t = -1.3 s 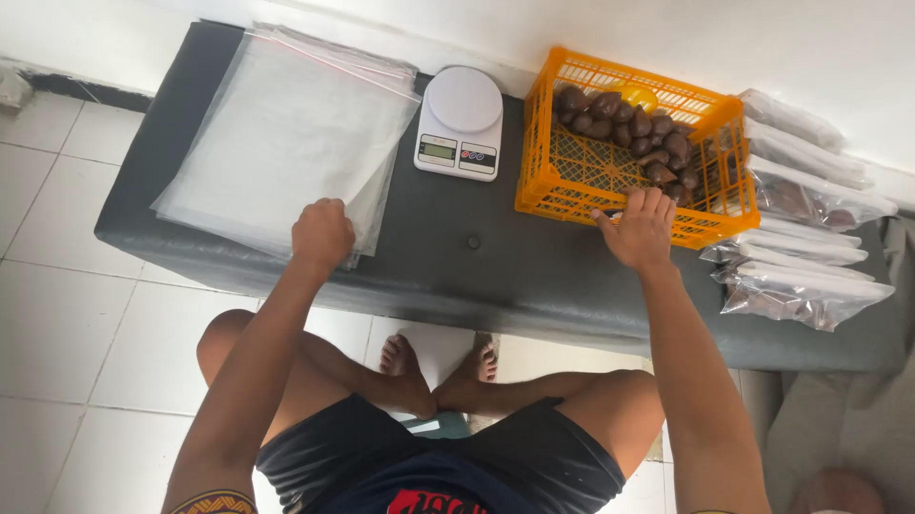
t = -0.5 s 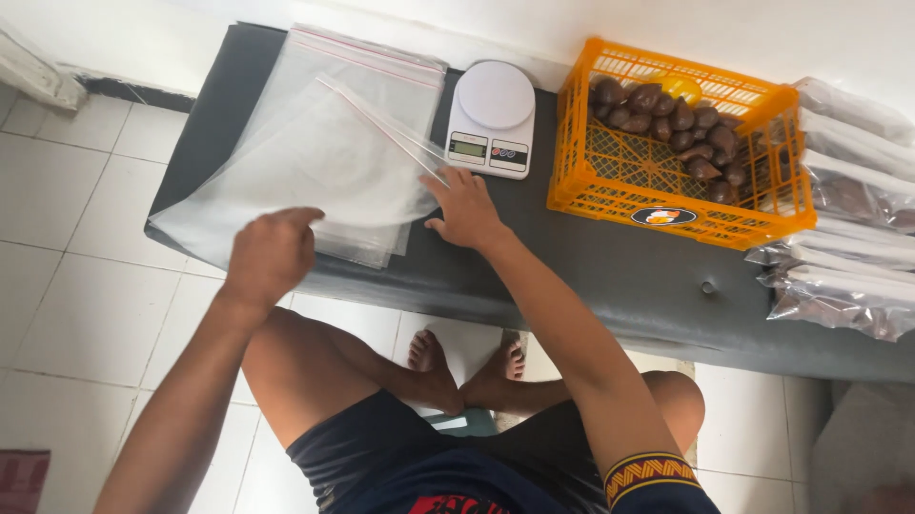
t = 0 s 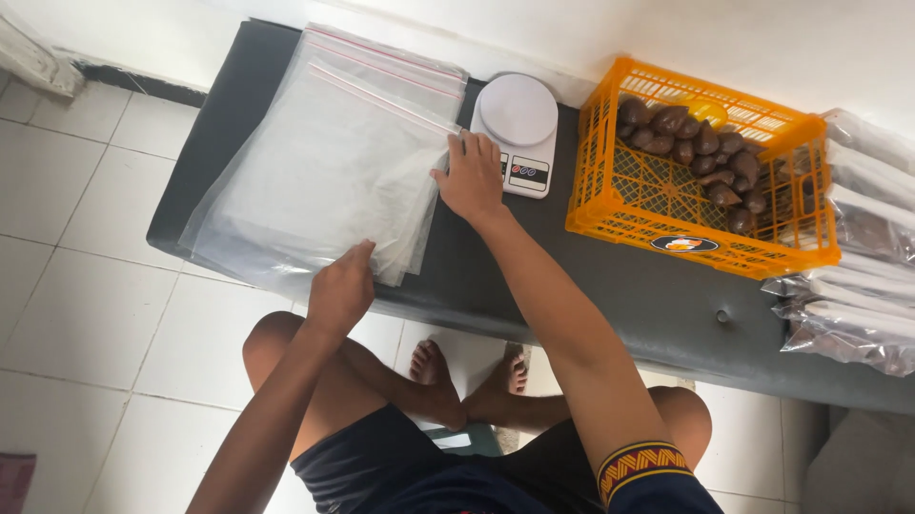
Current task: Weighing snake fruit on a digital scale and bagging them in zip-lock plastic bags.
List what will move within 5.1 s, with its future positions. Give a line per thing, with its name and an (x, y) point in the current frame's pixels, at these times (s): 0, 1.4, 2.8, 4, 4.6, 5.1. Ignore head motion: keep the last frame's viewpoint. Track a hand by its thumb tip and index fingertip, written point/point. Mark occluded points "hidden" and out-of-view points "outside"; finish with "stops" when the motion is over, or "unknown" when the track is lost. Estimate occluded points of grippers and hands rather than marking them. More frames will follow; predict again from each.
clear zip-lock bag with red seal: (326, 174) (328, 151) (431, 136) (392, 12) (372, 131) (389, 137)
left hand: (362, 268)/(371, 245) (329, 255)/(334, 226) (429, 20)/outside (260, 60)/(237, 35) (320, 205)/(315, 193) (331, 225)/(314, 183)
right hand: (435, 170)/(452, 137) (450, 62)/(445, 73) (527, 26)/(532, 30) unknown

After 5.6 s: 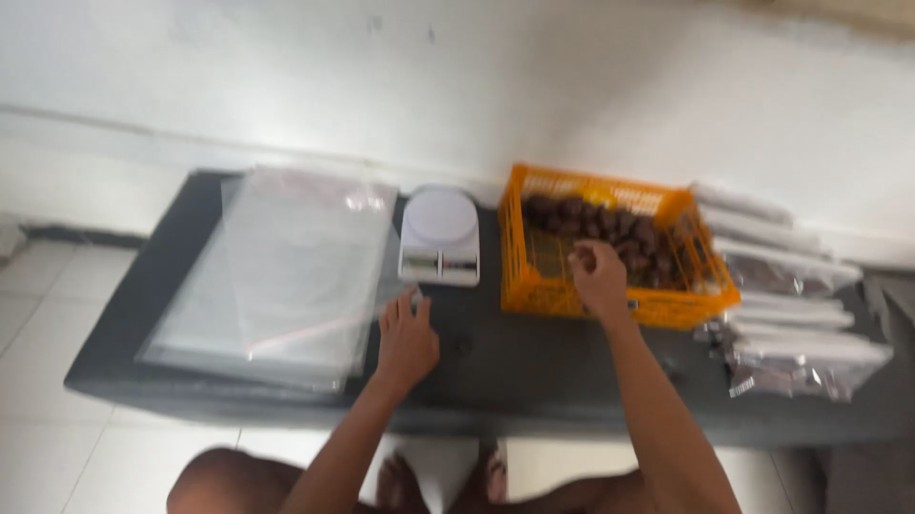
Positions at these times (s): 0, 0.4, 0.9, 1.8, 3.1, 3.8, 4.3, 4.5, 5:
brown snake fruit: hidden hidden hidden hidden hidden (579, 223) (461, 224) (444, 218) (431, 223)
left hand: (426, 343)/(428, 313) (432, 343)/(423, 307) (445, 349)/(437, 313) (442, 350)/(436, 317) (433, 353)/(431, 320) (437, 349)/(438, 317) (439, 343)/(414, 311) (449, 355)/(435, 311) (446, 366)/(437, 319)
right hand: (574, 263)/(575, 255) (582, 272)/(571, 271) (581, 272)/(572, 271) (583, 274)/(572, 274) (651, 290)/(667, 273) (591, 226)/(590, 212) (456, 224)/(458, 211) (441, 223)/(440, 207) (432, 235)/(432, 211)

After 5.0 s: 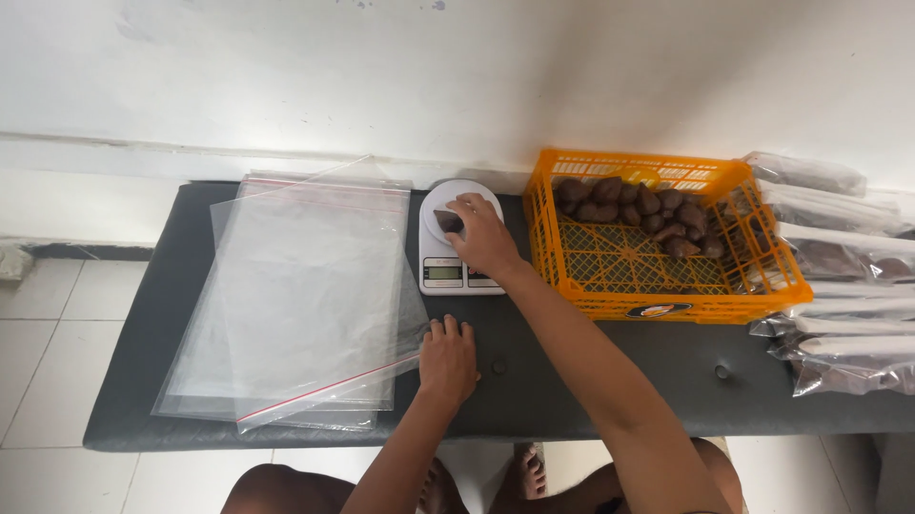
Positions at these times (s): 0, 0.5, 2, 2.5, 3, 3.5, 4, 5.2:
brown snake fruit: hidden hidden (702, 247) (615, 233) (476, 178) (450, 199) (459, 202) (459, 202)
left hand: (476, 376)/(463, 325) (472, 377)/(460, 329) (608, 249)/(603, 227) (612, 239)/(597, 218) (477, 188)/(472, 163) (439, 200)/(447, 183) (519, 189)/(523, 168) (568, 232)/(581, 222)
right hand: (451, 235)/(450, 207) (684, 238)/(694, 234) (686, 250)/(692, 231) (624, 234)/(621, 239) (631, 238)/(627, 266) (629, 240)/(626, 268) (627, 241)/(624, 267) (576, 219)/(577, 197)

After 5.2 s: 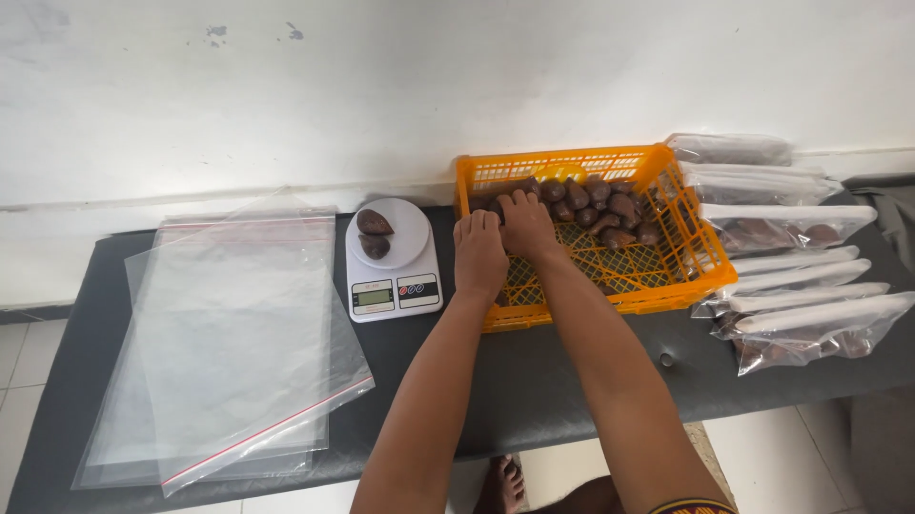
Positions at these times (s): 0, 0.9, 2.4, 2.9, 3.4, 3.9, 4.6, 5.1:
brown snake fruit: hidden (502, 210) (394, 204) stops
brown snake fruit: hidden hidden hidden hidden hidden (475, 241) (456, 266) (420, 231)
left hand: (487, 238)/(500, 225) (501, 223)/(487, 192) (518, 224)/(510, 221) (501, 233)/(517, 230) (512, 221)/(530, 218) (450, 258)/(484, 221) (453, 275)/(464, 242) (420, 240)/(421, 220)
right hand: (503, 221)/(502, 198) (520, 196)/(508, 199) (470, 261)/(478, 255) (474, 257)/(481, 281) (499, 253)/(489, 266) (471, 249)/(500, 223) (467, 270)/(460, 247) (470, 269)/(461, 249)

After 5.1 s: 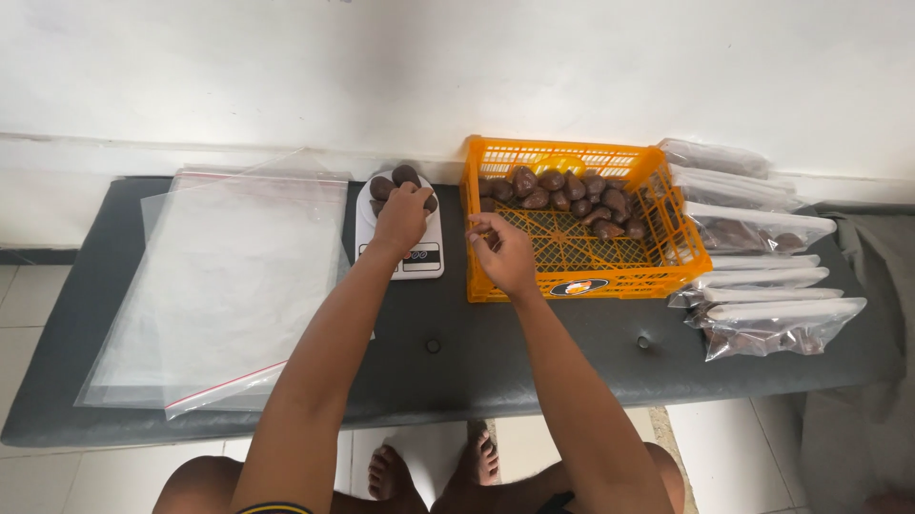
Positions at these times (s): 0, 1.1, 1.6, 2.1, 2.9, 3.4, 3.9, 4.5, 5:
brown snake fruit: (606, 228) (606, 228) (604, 226) (602, 223) (536, 213) (418, 209) (413, 214) stops
left hand: (427, 212)/(429, 194) (510, 183)/(512, 188) (496, 207)/(506, 197) (498, 204)/(505, 206) (525, 222)/(522, 200) (418, 220)/(421, 194) (404, 226)/(410, 204) (349, 255)/(327, 214) (313, 330)/(297, 315)
right hand: (476, 236)/(470, 217) (509, 221)/(500, 228) (596, 205)/(603, 209) (600, 263)/(601, 238) (530, 215)/(543, 196) (536, 220)/(539, 204) (538, 220)/(538, 207) (540, 214)/(550, 196) (527, 231)/(530, 227)

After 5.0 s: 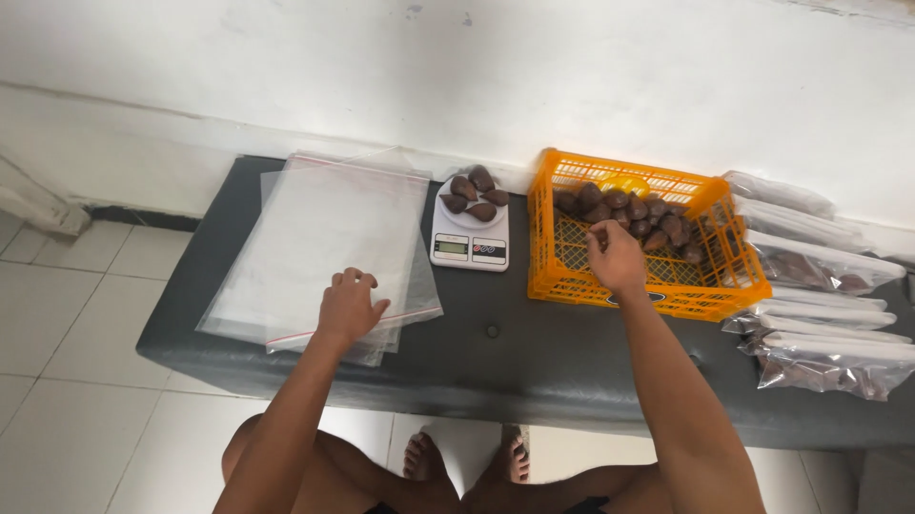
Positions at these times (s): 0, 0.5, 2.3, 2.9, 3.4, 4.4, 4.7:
left hand: (386, 302)/(373, 288) (387, 331)/(389, 319) (376, 327)/(379, 322) (377, 303)/(385, 302) (291, 322)/(282, 316) (294, 316)/(288, 312) (306, 306)/(303, 313)

